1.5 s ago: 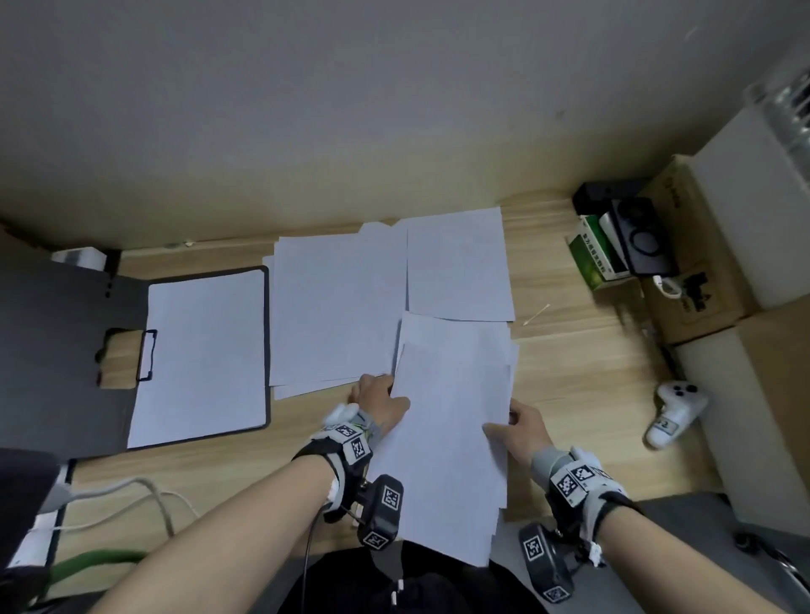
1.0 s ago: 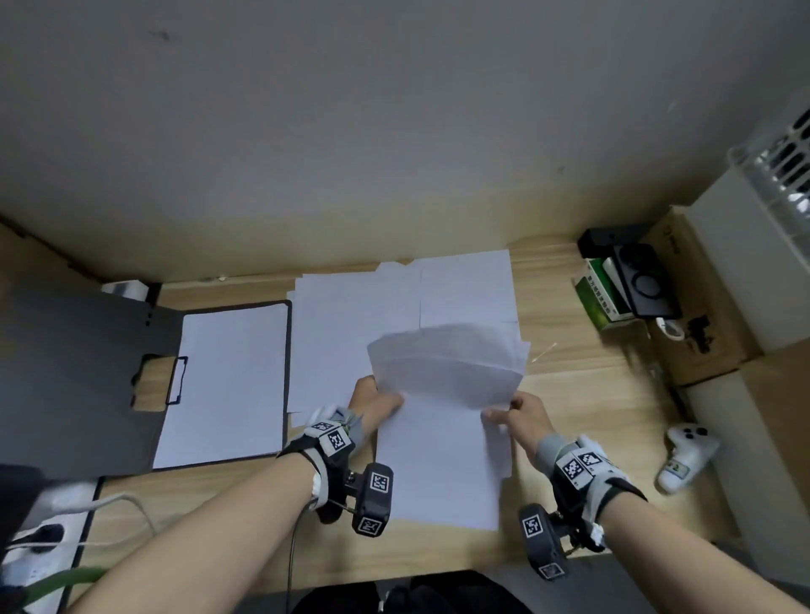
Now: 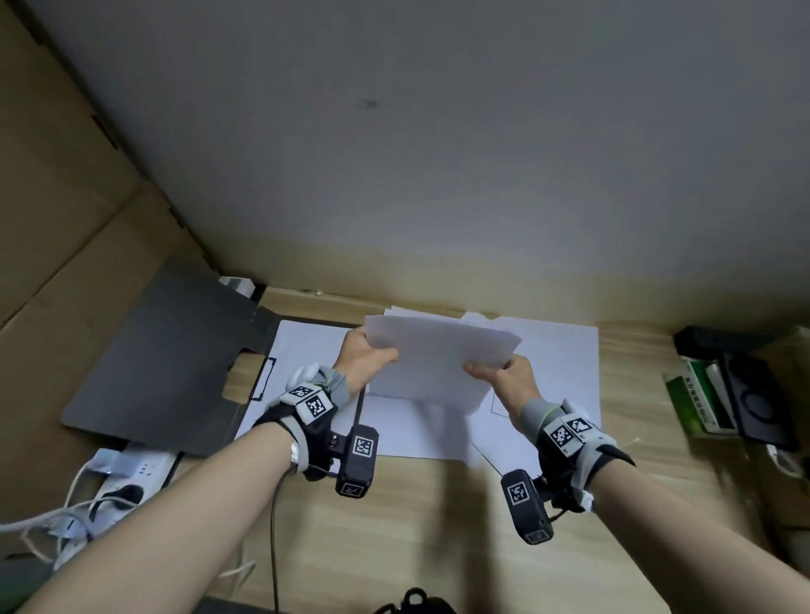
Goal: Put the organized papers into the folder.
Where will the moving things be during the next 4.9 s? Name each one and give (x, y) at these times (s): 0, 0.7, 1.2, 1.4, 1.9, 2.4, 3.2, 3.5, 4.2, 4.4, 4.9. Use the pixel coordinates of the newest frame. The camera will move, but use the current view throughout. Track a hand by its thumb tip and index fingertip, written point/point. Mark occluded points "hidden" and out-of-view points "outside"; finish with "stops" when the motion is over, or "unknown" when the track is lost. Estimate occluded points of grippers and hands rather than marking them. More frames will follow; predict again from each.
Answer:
white paper stack: (434, 361) (366, 373) (308, 390) (299, 386) (311, 378) stops
white paper stack: (557, 365) (557, 365) (557, 365) (557, 365) (557, 365) (557, 365) (551, 383) (542, 389) (504, 341) (491, 314) (463, 360)
white paper stack: (418, 430) (418, 430) (418, 430) (418, 430) (418, 430) (421, 374) (462, 365) (516, 386) stops
left hand: (394, 357)/(398, 340) (275, 378)/(264, 387) (264, 377)/(259, 386) (261, 383)/(259, 390) (311, 368)/(302, 377) (388, 408)/(385, 389) (490, 389)/(476, 371) (503, 401)/(491, 403) (437, 382)/(441, 367) (430, 367)/(428, 356) (427, 342)/(421, 331)
right hand: (466, 369)/(471, 356) (398, 373)/(400, 378) (336, 391)/(340, 392) (326, 390)/(329, 392) (440, 398)/(442, 390) (445, 418)/(449, 423) (596, 416)/(607, 407) (577, 413)/(580, 419) (524, 395)/(529, 377) (511, 358)/(515, 349) (489, 344)/(496, 335)

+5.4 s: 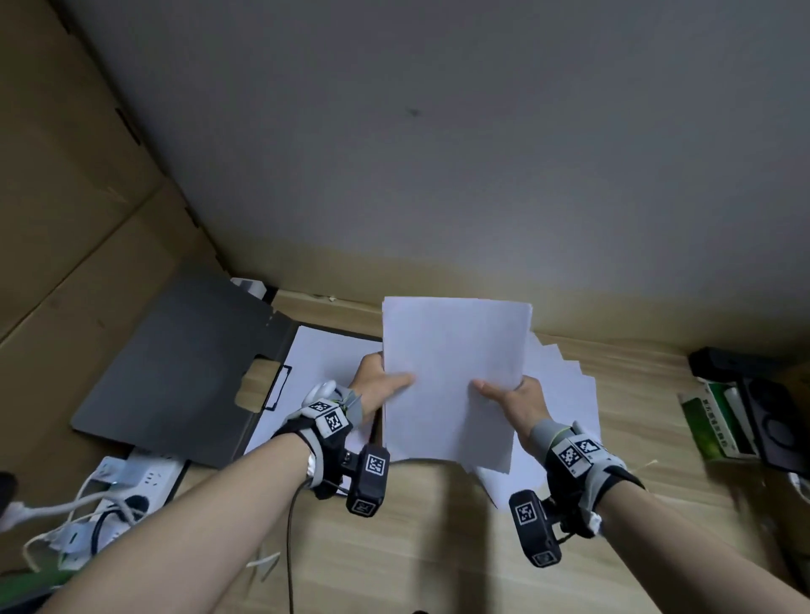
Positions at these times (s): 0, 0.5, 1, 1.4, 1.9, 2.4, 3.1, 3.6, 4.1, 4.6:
white paper stack: (453, 380) (359, 393) (330, 405) (316, 400) (330, 380) stops
white paper stack: (557, 392) (557, 392) (557, 392) (557, 392) (557, 392) (507, 412) (490, 477) (519, 461) (503, 465) (498, 384)
left hand: (413, 379)/(412, 365) (291, 381)/(295, 378) (269, 398)/(270, 406) (269, 389)/(265, 394) (352, 373)/(339, 378) (448, 384)/(436, 365) (447, 417)/(448, 413) (505, 397)/(502, 366) (480, 429)/(475, 417) (452, 368)/(455, 352)
right hand: (473, 384)/(480, 380) (380, 382)/(389, 381) (360, 404)/(364, 395) (343, 400)/(355, 398) (477, 420)/(473, 416) (560, 442)/(577, 432) (513, 437)/(538, 396) (577, 496)/(583, 498) (551, 466)/(560, 471) (530, 398)/(539, 400)

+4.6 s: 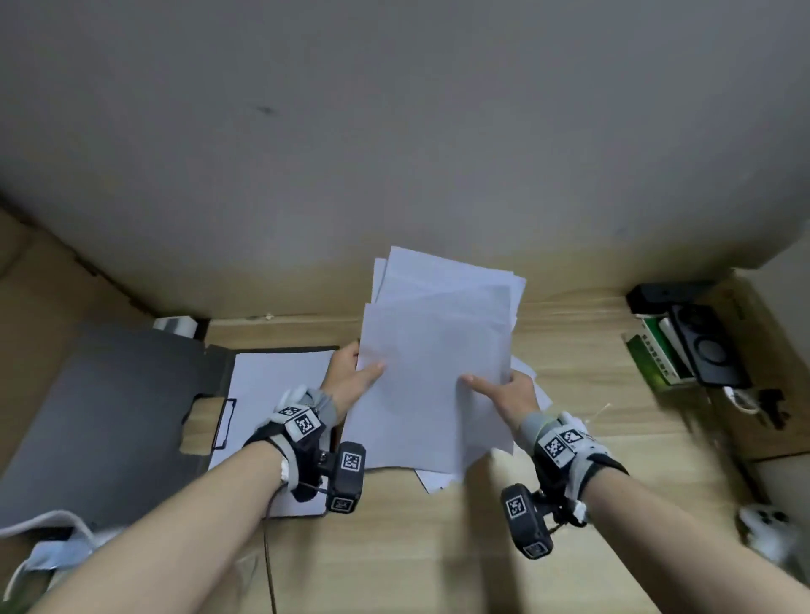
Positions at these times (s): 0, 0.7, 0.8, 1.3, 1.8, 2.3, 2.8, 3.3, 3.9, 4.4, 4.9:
white paper stack: (437, 367) (417, 372) (413, 364) (404, 381) (398, 383) (383, 392) (303, 414) (264, 423) (269, 414) stops
white paper stack: (440, 479) (440, 479) (440, 479) (440, 479) (440, 479) (440, 479) (440, 479) (440, 479) (440, 479) (404, 431) (427, 446)
left hand: (384, 363)/(384, 347) (382, 362)/(371, 350) (375, 353)/(365, 340) (374, 361)/(368, 344) (368, 391)/(366, 370) (348, 412)/(347, 401) (245, 424)/(241, 425) (203, 442)/(215, 432) (253, 405)/(230, 419) (380, 420)/(367, 406) (394, 441)/(376, 434)
right hand: (466, 375)/(477, 373) (448, 365)/(458, 354) (446, 352)/(457, 340) (431, 365)/(441, 350) (422, 396)/(431, 374) (406, 408)/(413, 398) (336, 414)/(348, 413) (304, 425)/(313, 419) (389, 407)/(391, 404) (456, 478)/(436, 467) (498, 460)/(508, 439)

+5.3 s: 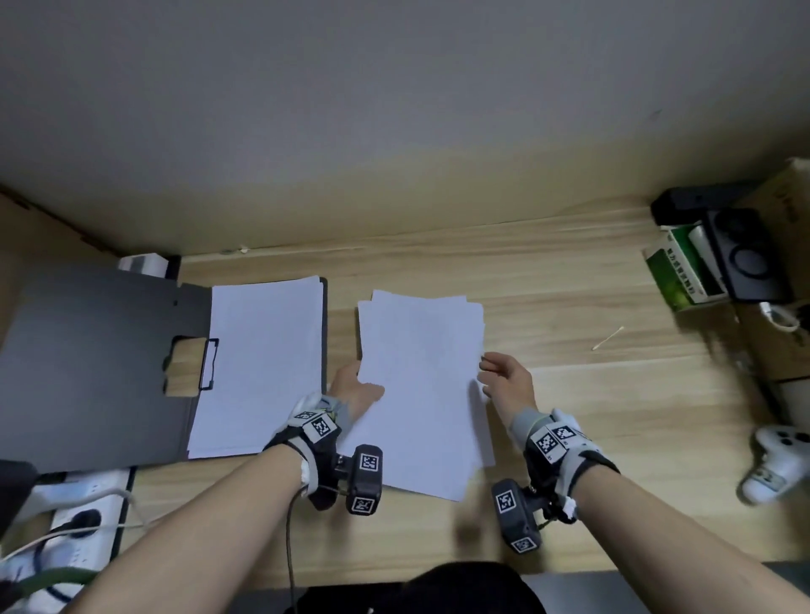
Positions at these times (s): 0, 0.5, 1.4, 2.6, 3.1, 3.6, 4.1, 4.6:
white paper stack: (420, 390) (367, 342) (276, 359) (178, 361) (212, 355) (239, 357) (324, 358) (319, 364)
dark gray clipboard folder: (127, 365) (127, 365) (127, 365) (127, 365) (127, 365) (209, 370) (234, 371) (257, 376)
left hand: (375, 392)/(378, 381) (345, 331)/(348, 310) (333, 341)/(333, 331) (184, 379)/(202, 371) (202, 376)/(217, 362) (235, 374)/(247, 359) (261, 353)/(256, 359) (268, 349)/(265, 339)
right hand: (483, 377)/(484, 358) (437, 337)/(446, 320) (395, 339)/(408, 331) (313, 348)/(317, 351) (324, 348)/(342, 341) (338, 348)/(357, 345) (403, 362)/(418, 354) (400, 362)/(415, 349)

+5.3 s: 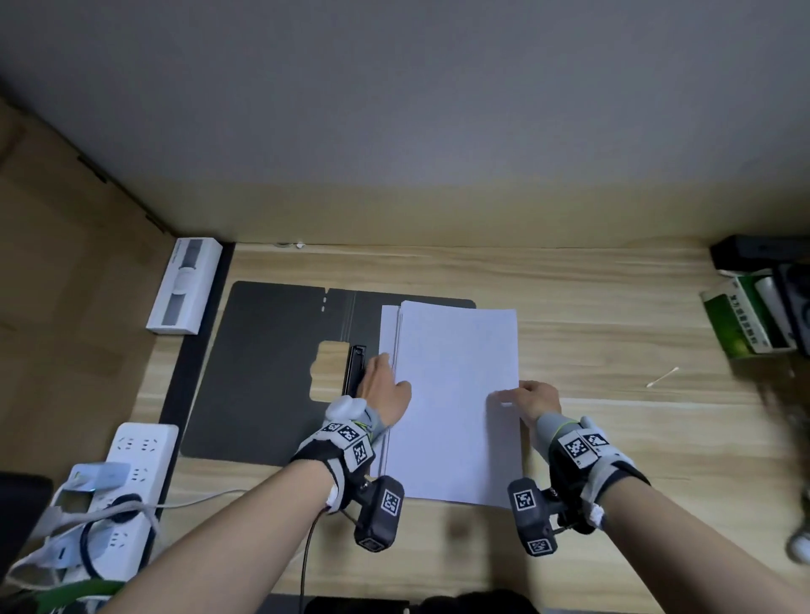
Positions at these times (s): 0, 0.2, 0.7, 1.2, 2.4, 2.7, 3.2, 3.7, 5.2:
white paper stack: (453, 403) (447, 408) (464, 420) (589, 308) (617, 293) (616, 304) (600, 318) (525, 323) (428, 373)
left hand: (399, 383)/(388, 363) (403, 380)/(390, 376) (428, 409)/(427, 390) (532, 311)/(530, 283) (573, 301)/(553, 285) (569, 297)/(571, 270) (545, 319)/(539, 313) (466, 345)/(466, 333) (342, 363)/(333, 385)
right hand: (495, 401)/(500, 394) (496, 403)/(500, 394) (502, 413)/(505, 407) (628, 322)/(636, 306) (647, 316)/(665, 296) (646, 315)/(666, 293) (626, 335)/(639, 320) (551, 322)/(555, 311) (453, 380)/(456, 373)

